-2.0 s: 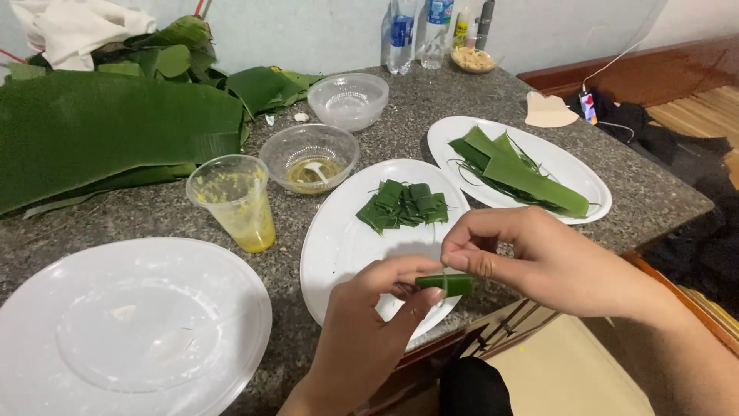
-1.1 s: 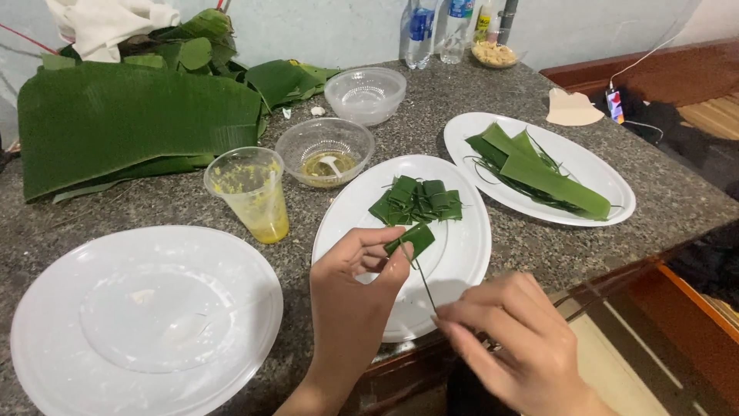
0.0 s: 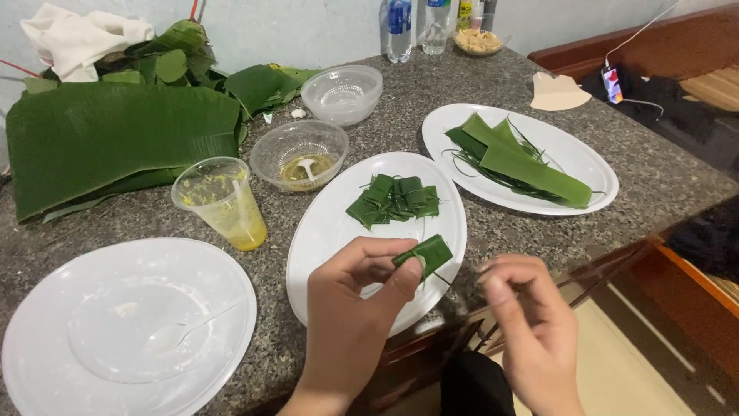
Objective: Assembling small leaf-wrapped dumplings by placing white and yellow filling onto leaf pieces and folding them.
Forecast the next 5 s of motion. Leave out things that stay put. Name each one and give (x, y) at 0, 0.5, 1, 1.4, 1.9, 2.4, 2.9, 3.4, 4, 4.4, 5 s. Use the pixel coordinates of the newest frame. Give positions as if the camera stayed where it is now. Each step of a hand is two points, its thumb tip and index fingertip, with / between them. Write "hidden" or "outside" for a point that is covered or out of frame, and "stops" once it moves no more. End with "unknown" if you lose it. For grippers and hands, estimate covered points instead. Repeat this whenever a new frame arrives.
small folded banana-leaf dumpling with thin tie: (425, 257) (417, 261) (386, 262) (409, 278) (410, 272) (406, 274) (418, 278) (407, 256) (421, 268) (421, 270) (415, 271)
left hand: (418, 264)/(418, 251) (411, 268)/(414, 258) (381, 273)/(383, 257) (401, 276)/(403, 276) (408, 278)/(406, 274) (410, 282)/(402, 277) (406, 275)/(413, 271) (401, 269)/(398, 261) (415, 281)/(414, 266) (415, 282)/(414, 270) (411, 281)/(406, 279)
right hand: (493, 285)/(484, 284) (436, 312)/(447, 284) (413, 328)/(413, 317) (412, 357)/(420, 353) (416, 337)/(427, 339) (434, 300)/(449, 299) (458, 285)/(469, 284) (421, 322)/(427, 315) (450, 285)/(449, 283) (444, 293)/(461, 282) (434, 298)/(437, 286)

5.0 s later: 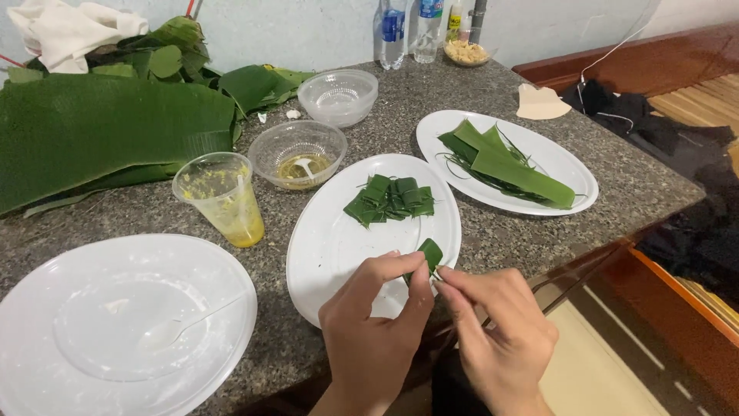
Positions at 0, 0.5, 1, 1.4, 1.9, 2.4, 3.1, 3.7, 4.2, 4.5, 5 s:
small folded banana-leaf dumpling with thin tie: (425, 258) (427, 255) (428, 255) (433, 253) (432, 253) (423, 259) (416, 261) (416, 267) (407, 262) (411, 264) (414, 270)
left hand: (422, 268)/(417, 265) (425, 268)/(420, 257) (424, 267)/(422, 265) (426, 265)/(423, 264) (423, 267)/(417, 260) (424, 266)/(436, 268) (423, 276)/(426, 280) (408, 260)/(410, 272) (403, 255)/(410, 239) (398, 260)/(407, 278) (416, 269)/(428, 274)
right hand: (440, 285)/(443, 274) (448, 274)/(443, 282) (440, 283)/(440, 275) (441, 290)/(444, 266) (450, 277)/(438, 287) (443, 266)/(441, 287) (438, 281)/(435, 293) (433, 259)/(434, 278) (432, 261)/(429, 266) (428, 266)/(423, 276) (437, 274)/(435, 290)

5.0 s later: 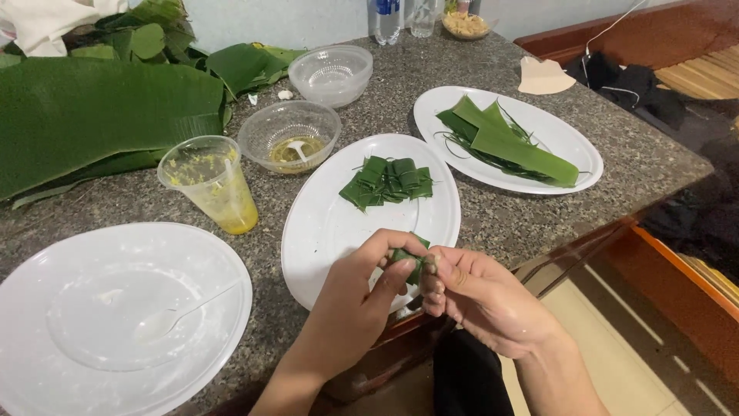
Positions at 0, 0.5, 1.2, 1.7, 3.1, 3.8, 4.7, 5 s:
left hand: (412, 259)/(425, 263) (406, 253)/(418, 255) (413, 263)/(426, 265) (410, 262)/(426, 265) (411, 265)/(419, 265) (412, 268)/(425, 271) (423, 257)/(433, 266) (426, 259)/(440, 263)
right hand: (435, 262)/(433, 278) (451, 264)/(450, 234) (441, 267)/(442, 265) (438, 268)/(439, 254) (432, 273)/(426, 266) (434, 268)/(424, 271) (452, 265)/(444, 251) (449, 267)/(452, 250)

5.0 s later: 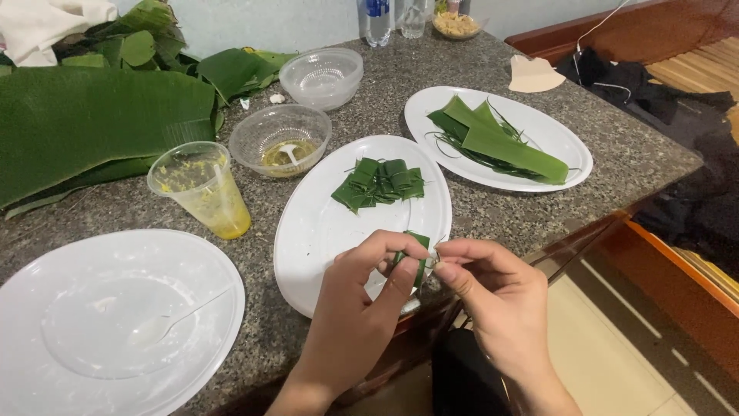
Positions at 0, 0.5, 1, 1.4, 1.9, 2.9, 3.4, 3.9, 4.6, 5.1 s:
small folded banana-leaf dumpling with thin tie: (411, 257) (405, 252) (405, 254) (408, 256) (410, 262) (393, 249) (385, 250) (395, 253) (356, 257) (359, 256)
left hand: (414, 259)/(429, 263) (405, 253)/(417, 255) (406, 257)/(421, 259) (408, 261)/(422, 260) (419, 266)/(426, 258) (396, 260)/(399, 275) (366, 253)/(370, 264) (385, 266)/(383, 267) (350, 232)/(330, 200) (344, 228)/(321, 200)
right hand: (440, 266)/(442, 250) (453, 260)/(455, 231) (442, 263)/(438, 246) (443, 261)/(440, 248) (436, 265)/(425, 283) (419, 261)/(417, 274) (411, 236)/(409, 250) (379, 218)/(386, 231) (393, 220)/(386, 216) (373, 243)/(371, 238)

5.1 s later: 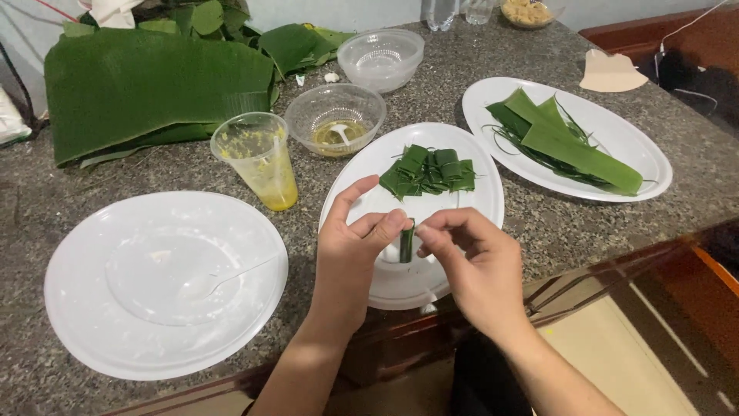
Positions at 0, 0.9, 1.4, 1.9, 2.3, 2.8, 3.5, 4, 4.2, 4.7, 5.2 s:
small folded banana-leaf dumpling with thin tie: (406, 242) (399, 233) (388, 229) (366, 236) (365, 240) (361, 251) (352, 249) (349, 273) (356, 267) (370, 271) (368, 277)
left hand: (397, 212)/(373, 181) (383, 210)/(353, 175) (367, 264)/(369, 248) (358, 245)/(357, 236) (358, 244)/(360, 232) (347, 252)/(356, 237) (335, 236)/(350, 243) (328, 264)/(340, 254) (336, 256)/(345, 255) (351, 258)/(357, 256) (349, 260)/(359, 258)
right hand: (423, 231)/(421, 226) (415, 221)/(410, 228) (404, 218)/(405, 225) (378, 233)/(379, 233) (380, 234)/(378, 234) (377, 234)/(371, 241) (370, 241)/(370, 248) (357, 265)/(358, 252) (368, 259)/(360, 259) (378, 246)/(380, 242) (375, 251)/(366, 245)

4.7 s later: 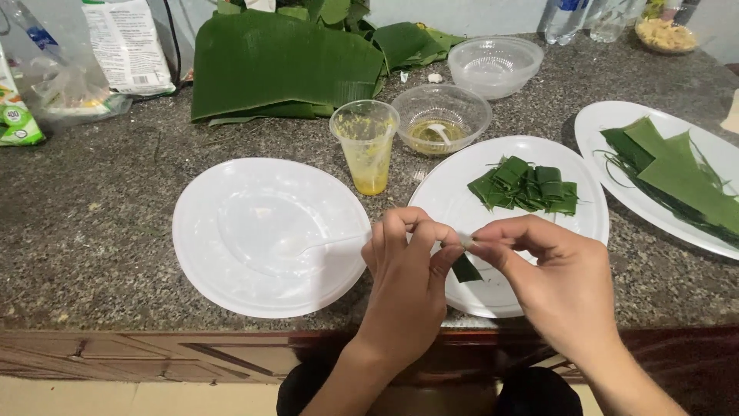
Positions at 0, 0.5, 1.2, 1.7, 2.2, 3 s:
small folded banana-leaf dumpling with thin tie: (464, 265) (463, 270) (455, 264) (444, 233) (439, 232) (535, 156)
left hand: (449, 248)/(455, 248) (449, 249)/(456, 250) (439, 239)/(443, 237) (440, 245)/(437, 241) (401, 232)/(405, 240) (376, 239)/(372, 194)
right hand: (477, 244)/(479, 240) (476, 247)/(467, 239) (470, 239)/(472, 263) (458, 229)/(457, 249) (478, 219)/(478, 228) (539, 148)/(535, 145)

